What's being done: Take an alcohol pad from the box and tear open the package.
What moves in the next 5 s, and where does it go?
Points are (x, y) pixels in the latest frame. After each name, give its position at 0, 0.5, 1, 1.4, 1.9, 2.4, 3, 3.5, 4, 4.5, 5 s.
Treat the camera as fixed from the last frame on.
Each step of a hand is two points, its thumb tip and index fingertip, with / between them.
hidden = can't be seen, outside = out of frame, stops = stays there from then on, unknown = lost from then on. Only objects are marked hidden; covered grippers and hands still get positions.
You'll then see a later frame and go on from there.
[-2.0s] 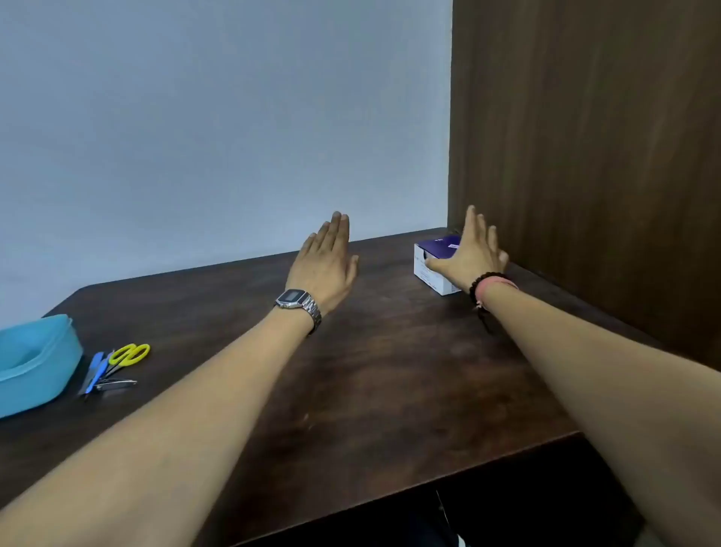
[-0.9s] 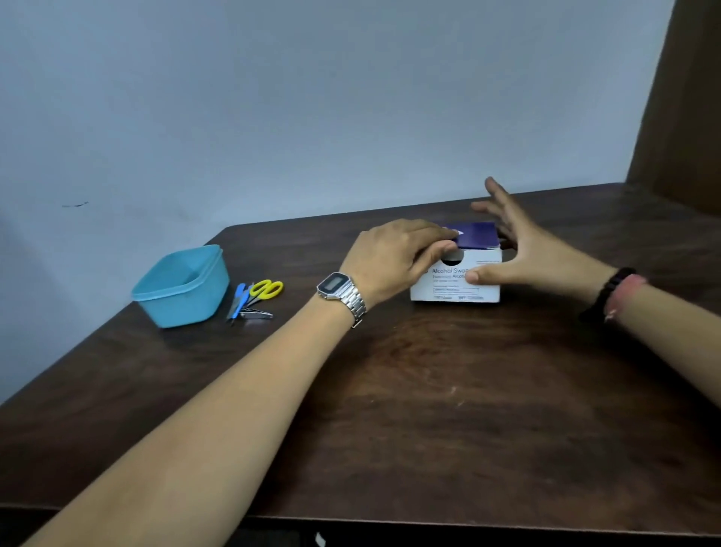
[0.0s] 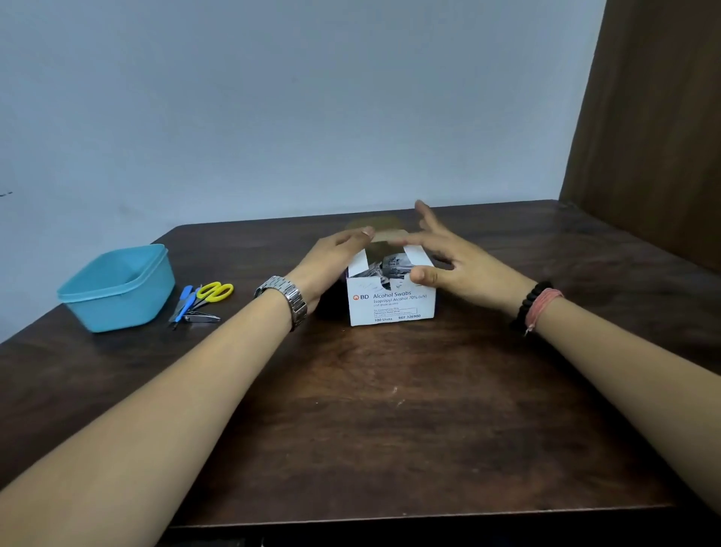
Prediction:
alcohol pad wrapper: hidden hidden hidden hidden hidden (417, 191) (441, 240) (452, 233) (463, 227) (445, 218) (384, 234)
left hand: (375, 231)/(376, 233) (362, 230)/(370, 226) (343, 254)/(361, 220) (345, 256)/(361, 221) (345, 257)/(362, 222) (346, 258)/(365, 222) (350, 247)/(349, 214) (365, 263)/(347, 215) (337, 219)/(357, 206) (377, 232)/(389, 264) (381, 227)/(380, 226)
right hand: (400, 274)/(386, 238) (416, 238)/(413, 241) (428, 241)/(425, 242) (398, 250)/(395, 262) (398, 258)/(394, 269) (442, 187)/(419, 188) (426, 225)/(427, 227) (415, 250)/(419, 240) (471, 205)/(456, 217) (460, 218)/(444, 203) (399, 240)/(377, 207)

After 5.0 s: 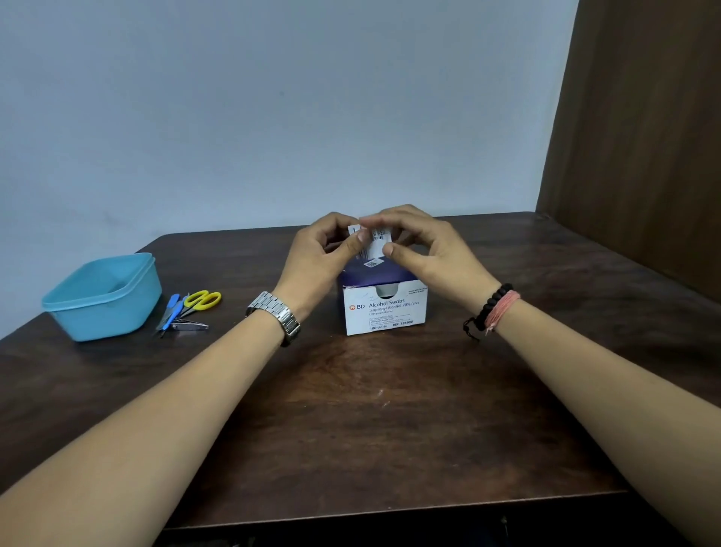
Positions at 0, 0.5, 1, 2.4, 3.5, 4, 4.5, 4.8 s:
white and purple alcohol swab box: (384, 293) (389, 287) (515, 241) stops
alcohol pad wrapper: (371, 241) (347, 227) (349, 232) (372, 251) (374, 260) (371, 256) (376, 252) (381, 256)
left hand: (367, 235)/(366, 234) (339, 220)/(340, 222) (342, 223)/(342, 225) (381, 266)/(374, 243) (370, 244)/(376, 256) (358, 251)/(368, 256) (364, 246)/(370, 252) (367, 248)/(373, 254)
right hand: (384, 248)/(364, 216) (394, 304)/(383, 259) (502, 251)/(545, 234) (380, 258)/(370, 242) (391, 259)/(391, 262) (383, 254)/(391, 249) (384, 250)/(383, 246) (387, 255)/(387, 252)

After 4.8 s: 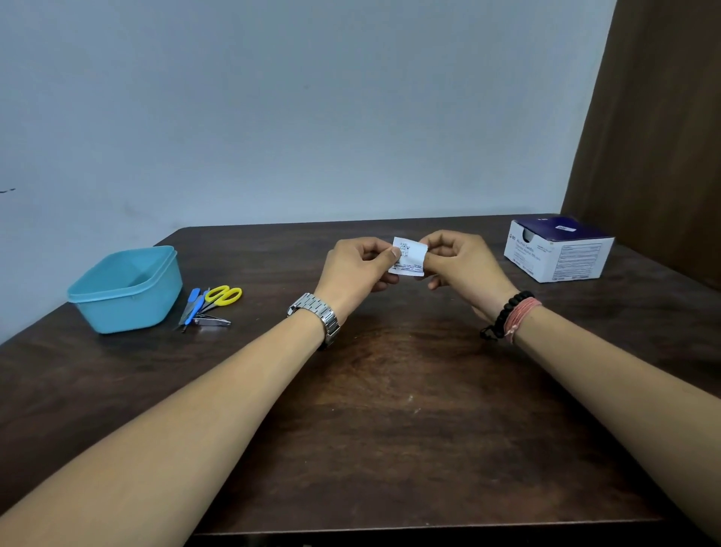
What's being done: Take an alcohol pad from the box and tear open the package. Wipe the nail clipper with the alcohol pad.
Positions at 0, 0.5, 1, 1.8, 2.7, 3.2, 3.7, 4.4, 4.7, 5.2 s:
alcohol pad wrapper: (408, 257) (403, 258) (374, 254) (281, 261) (264, 263) stops
white alcohol pad: hidden hidden (418, 258) (412, 265) (402, 274) (400, 278) (399, 278) (402, 273) (398, 276) (399, 284)
metal nail clipper: (213, 321) (213, 321) (213, 321) (213, 321) (213, 321) (212, 326) (265, 288) (389, 274) (385, 277) (388, 284)
left hand: (394, 248)/(400, 254) (391, 251)/(393, 255) (372, 251)/(363, 240) (267, 263)/(275, 250) (227, 228)/(238, 227) (219, 323)/(238, 312) (277, 273)/(289, 268) (390, 258)/(399, 250) (385, 262)/(393, 252) (394, 266)/(396, 257)
right hand: (414, 256)/(415, 253) (418, 262)/(409, 254) (424, 257)/(423, 247) (414, 260)/(412, 256) (403, 269)/(398, 264) (402, 273)/(396, 268) (402, 278)/(396, 271) (399, 270)/(401, 258) (388, 279)/(391, 254) (390, 283)/(392, 254)

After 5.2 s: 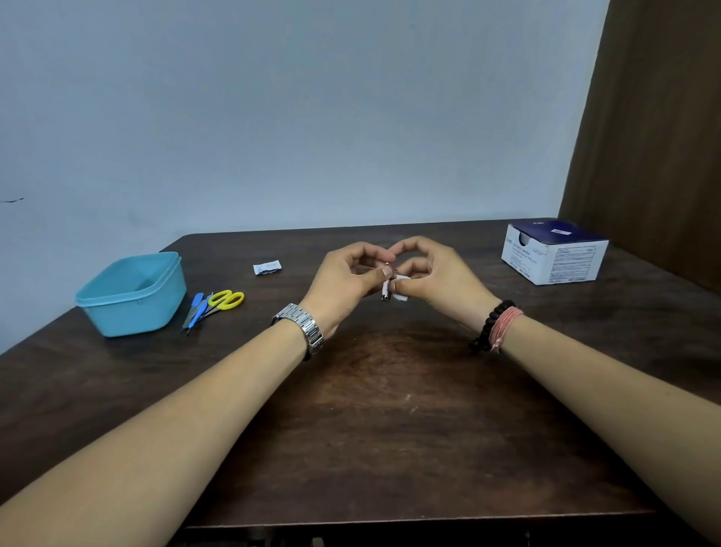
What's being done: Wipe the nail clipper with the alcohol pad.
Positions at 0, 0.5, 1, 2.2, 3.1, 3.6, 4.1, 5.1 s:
white alcohol pad: (398, 286) (405, 280) (412, 284) (390, 276) (394, 273) (391, 273) (393, 255) (400, 259)
metal nail clipper: (386, 286) (387, 283) (386, 272) (377, 264) (387, 265) (382, 261) (377, 277) (396, 282)
left hand: (392, 269)/(394, 260) (383, 267)/(392, 261) (381, 257)/(396, 252) (358, 250)/(361, 236) (383, 263)/(391, 258) (379, 263)/(387, 251) (382, 265)/(391, 265) (397, 286)/(401, 280)
right hand: (389, 286)/(390, 257) (391, 279)/(392, 263) (400, 271)/(402, 262) (395, 267)/(387, 262) (392, 271)/(393, 266) (394, 271)/(394, 266) (395, 272)/(385, 256) (397, 264)/(399, 262)

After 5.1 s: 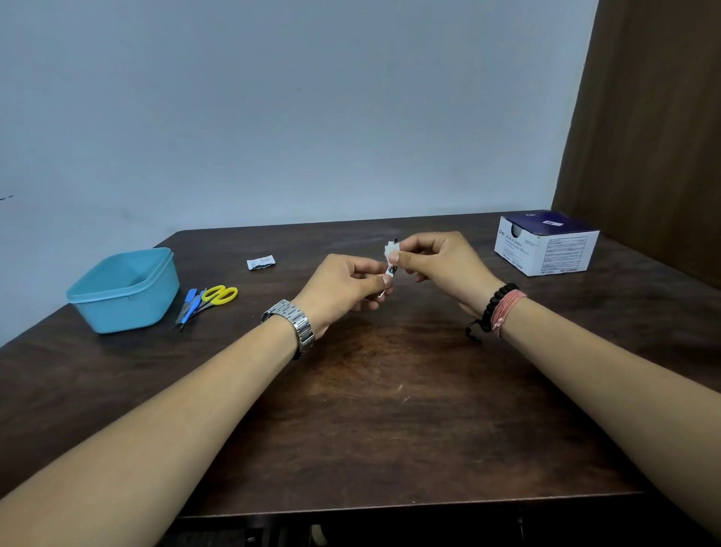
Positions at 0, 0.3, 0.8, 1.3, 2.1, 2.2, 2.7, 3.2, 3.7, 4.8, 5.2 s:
white alcohol pad: (392, 252) (393, 248) (393, 247) (394, 261) (379, 277) stops
metal nail clipper: (389, 274) (390, 276) (390, 275) (370, 259) (378, 262) (377, 261) (372, 258) (364, 258) (369, 280) (377, 262) (379, 263)
left hand: (389, 278)/(394, 273) (388, 283)/(392, 280) (390, 281)/(391, 274) (374, 257)/(377, 249) (381, 257)/(371, 257) (381, 256)/(374, 249) (374, 255)/(376, 247) (365, 250)/(366, 244) (372, 262)/(373, 257) stops
right hand: (389, 256)/(391, 255) (389, 253)/(394, 255) (391, 252)/(392, 252) (399, 260)/(393, 263) (375, 276)/(371, 282) (376, 276)/(371, 284) (378, 275)/(371, 283) (379, 279)/(373, 287) (381, 278)/(374, 284) stops

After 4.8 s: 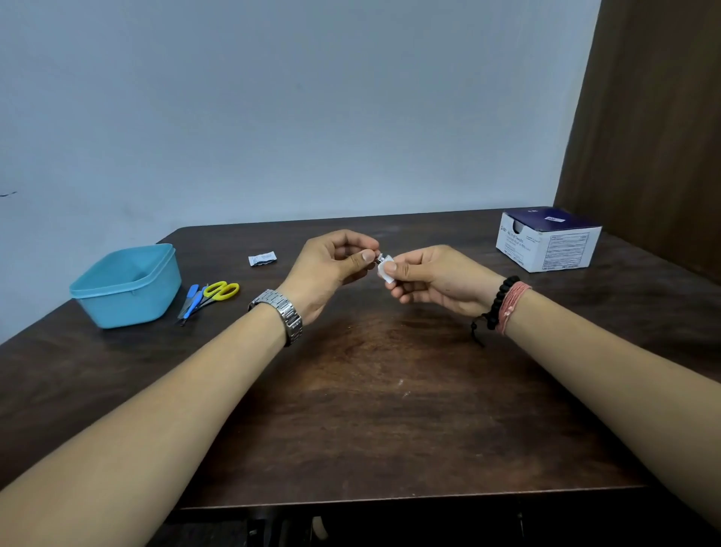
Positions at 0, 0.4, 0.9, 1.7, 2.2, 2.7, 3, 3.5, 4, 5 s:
white alcohol pad: (386, 268) (385, 272) (389, 262) (386, 263) (400, 264) (387, 259) (391, 253) (386, 265) (379, 271) (391, 283)
right hand: (383, 268)/(378, 277) (381, 269)/(377, 280) (386, 259)/(372, 271) (386, 262)/(377, 264) (398, 259)/(393, 253) (387, 258)/(392, 255) (386, 256)/(391, 250) (385, 257)/(383, 264) (378, 271)/(374, 273) (380, 269)/(383, 273)

